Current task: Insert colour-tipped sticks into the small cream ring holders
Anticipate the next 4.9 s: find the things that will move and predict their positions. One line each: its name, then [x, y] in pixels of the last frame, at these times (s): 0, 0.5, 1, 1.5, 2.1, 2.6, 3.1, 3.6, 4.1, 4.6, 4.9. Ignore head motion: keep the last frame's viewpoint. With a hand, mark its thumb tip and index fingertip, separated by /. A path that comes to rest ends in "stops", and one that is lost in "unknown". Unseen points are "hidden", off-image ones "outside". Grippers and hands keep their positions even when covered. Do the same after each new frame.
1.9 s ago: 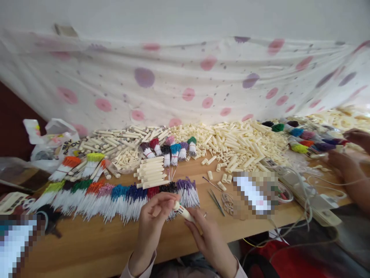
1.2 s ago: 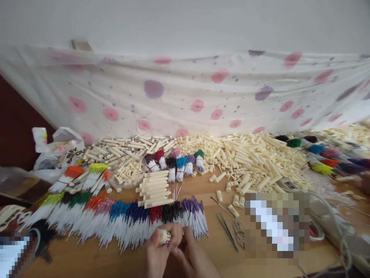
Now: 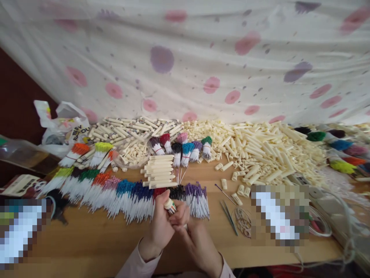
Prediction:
cream pen barrel with coloured refills: [172, 210] [180, 212] [183, 215] [183, 211] [187, 221] [183, 228] [191, 227] [190, 216] [194, 215] [193, 207] [192, 208]
left hand: [172, 187]/[168, 219] [176, 185]/[181, 215] [176, 190]/[183, 198] [172, 206]/[182, 200] [178, 214]/[183, 198] [180, 220]/[186, 201] [179, 224]/[183, 201] [188, 232]/[182, 231] [187, 231]/[188, 237] [185, 225]/[186, 234] [185, 224]/[187, 231]
right hand: [174, 222]/[170, 227] [178, 219]/[184, 234] [181, 206]/[178, 225] [186, 203]/[181, 223] [187, 207]/[186, 224] [182, 216]/[179, 222] [204, 199]/[198, 226] [196, 204]/[193, 214] [203, 191]/[194, 212] [193, 199]/[188, 199] [200, 193]/[189, 202]

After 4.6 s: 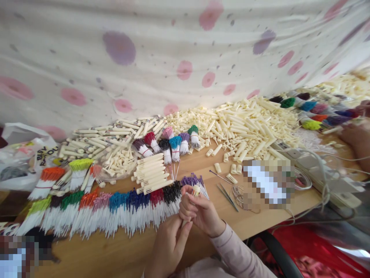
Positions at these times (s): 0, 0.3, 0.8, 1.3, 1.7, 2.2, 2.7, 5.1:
cream pen barrel with coloured refills: [193, 201] [191, 202] [193, 202] [196, 208] [199, 211] [195, 216] [195, 215] [219, 205]
left hand: [188, 220]/[191, 228] [188, 219]/[192, 225] [188, 222]/[191, 229] [192, 224]/[195, 229] [195, 227]/[199, 231] [193, 229]/[194, 233] [193, 230]/[193, 227] unknown
right hand: [189, 195]/[185, 195] [196, 186]/[186, 198] [190, 193]/[185, 193] [196, 198]/[190, 196] [203, 195]/[195, 196] [200, 194]/[190, 194] [200, 199]/[193, 197] [225, 196]/[212, 211]

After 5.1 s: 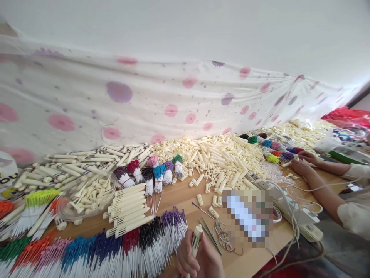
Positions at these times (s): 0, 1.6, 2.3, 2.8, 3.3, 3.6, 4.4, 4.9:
cream pen barrel with coloured refills: [195, 243] [190, 241] [177, 241] [177, 241] [178, 242] [176, 241] [182, 246] [181, 246]
right hand: [201, 232]/[189, 253] [192, 215]/[191, 245] [187, 214]/[172, 222] [180, 225]/[170, 217] [185, 223]/[172, 222] [177, 235]/[170, 224] [193, 214]/[178, 243] [178, 227]/[173, 233]

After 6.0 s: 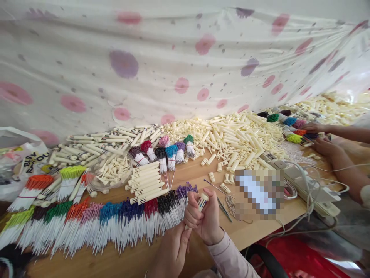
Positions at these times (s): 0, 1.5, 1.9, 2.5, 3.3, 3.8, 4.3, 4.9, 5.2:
cream pen barrel with coloured refills: [198, 208] [202, 216] [195, 206] [185, 205] [190, 208] [193, 209] [192, 212] [191, 211] [187, 210]
left hand: [190, 227]/[189, 245] [192, 236]/[193, 255] [185, 222]/[190, 236] [177, 222]/[183, 240] [182, 223]/[186, 243] [188, 226]/[188, 243] [186, 227]/[186, 247] [186, 227]/[185, 248] [180, 232]/[182, 250]
right hand: [203, 187]/[199, 208] [206, 195]/[197, 216] [198, 187]/[190, 204] [190, 188]/[178, 197] [192, 191]/[184, 199] [199, 188]/[197, 209] [197, 189]/[200, 212] [195, 188]/[193, 212] [192, 196]/[179, 210]

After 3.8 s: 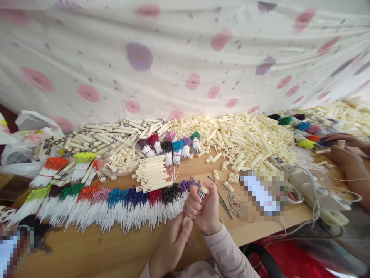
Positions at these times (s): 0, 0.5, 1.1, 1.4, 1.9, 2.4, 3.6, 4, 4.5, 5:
cream pen barrel with coloured refills: [197, 202] [196, 204] [195, 203] [191, 201] [191, 204] [192, 203] [185, 205] [186, 205] [196, 204] [191, 202]
left hand: [191, 217]/[189, 233] [189, 217]/[188, 235] [189, 217]/[187, 237] [183, 220]/[184, 238] [185, 219]/[184, 237] [184, 218]/[184, 236] [175, 218]/[178, 239] [177, 218]/[181, 240] [186, 221]/[186, 240] [187, 213]/[185, 226]
right hand: [204, 181]/[201, 201] [202, 182]/[204, 205] [200, 182]/[197, 203] [198, 187]/[184, 199] [201, 180]/[184, 198] [197, 181]/[191, 201] [187, 190]/[177, 191] [187, 194]/[181, 194] [201, 184]/[203, 207] [208, 180]/[195, 193]

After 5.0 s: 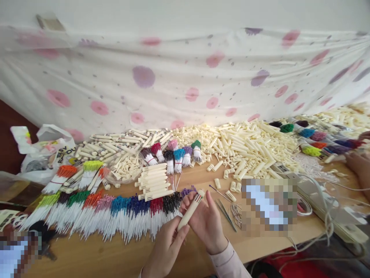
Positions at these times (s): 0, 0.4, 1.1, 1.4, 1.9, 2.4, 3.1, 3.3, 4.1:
empty cream slotted pen barrel: [159, 195] [159, 195] [159, 195] [159, 194] [146, 217] [164, 236] [162, 240] [163, 241] [172, 234]
left hand: [187, 223]/[184, 236] [127, 210]/[137, 228] [148, 199]/[150, 191] [150, 196]/[151, 195] [148, 210]/[149, 207] [169, 235]/[170, 238] [167, 239]/[168, 244] [168, 240]/[168, 244] [179, 232]/[178, 236]
right hand: [205, 188]/[193, 201] [157, 163]/[156, 168] unknown

